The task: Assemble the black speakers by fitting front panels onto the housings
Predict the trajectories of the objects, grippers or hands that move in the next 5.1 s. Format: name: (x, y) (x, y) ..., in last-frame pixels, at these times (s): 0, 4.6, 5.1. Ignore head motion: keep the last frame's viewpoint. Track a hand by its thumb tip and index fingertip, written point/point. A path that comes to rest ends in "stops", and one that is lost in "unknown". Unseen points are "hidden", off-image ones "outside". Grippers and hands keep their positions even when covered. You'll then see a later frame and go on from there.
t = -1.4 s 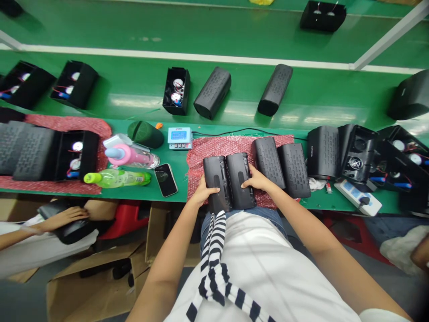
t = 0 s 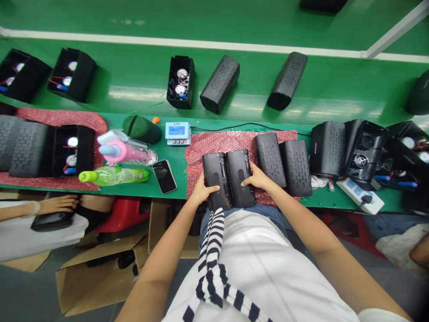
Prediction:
black speaker: (217, 181) (236, 146) (178, 72)
black speaker: (241, 178) (281, 91) (281, 91)
left hand: (220, 187)/(211, 170) (213, 127)/(223, 125) (177, 76)/(170, 68)

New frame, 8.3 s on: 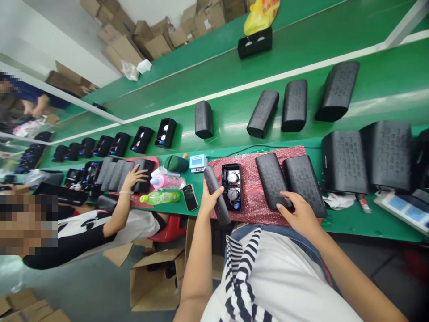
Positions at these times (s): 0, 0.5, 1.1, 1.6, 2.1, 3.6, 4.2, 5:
black speaker: (272, 180) (272, 180) (271, 180) (258, 184) (256, 188) (268, 198) (264, 196) (265, 196)
black speaker housing: (232, 186) (234, 188) (233, 186) (225, 186) (224, 189) (242, 199) stops
black speaker front panel: hidden (230, 185) (231, 185) (221, 187) (221, 190) (242, 206) (239, 199) (239, 198)
right hand: (280, 204)/(280, 194) (285, 201)/(284, 193) (270, 192)/(278, 177) (256, 192)/(267, 177) (249, 197)/(263, 182) (267, 200)/(272, 190) stops

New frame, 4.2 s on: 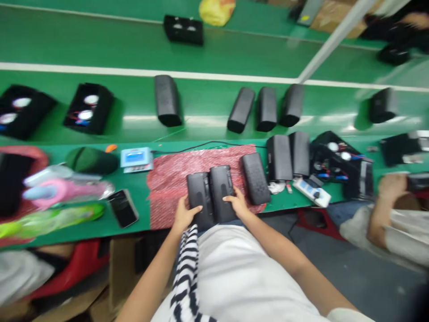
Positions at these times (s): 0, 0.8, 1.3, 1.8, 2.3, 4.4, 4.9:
left hand: (202, 205)/(192, 195) (203, 206)/(191, 194) (202, 206)/(190, 195) (202, 207)/(190, 195) (213, 206)/(187, 196) unknown
right hand: (226, 197)/(229, 187) (226, 197)/(229, 186) (226, 197)/(230, 188) (224, 198)/(233, 182) (216, 201)/(228, 179) unknown

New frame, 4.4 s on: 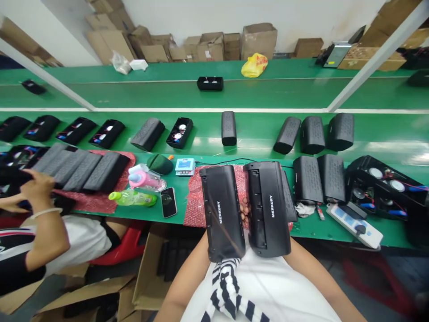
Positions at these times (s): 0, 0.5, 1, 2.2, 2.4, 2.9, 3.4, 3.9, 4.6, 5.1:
black speaker: hidden hidden (263, 199) (253, 199) (250, 200) (250, 203) stops
black speaker housing: hidden hidden (216, 204) (214, 196) (220, 198) (228, 201) stops
black speaker front panel: hidden hidden (226, 204) (211, 195) (217, 197) (225, 201) stops

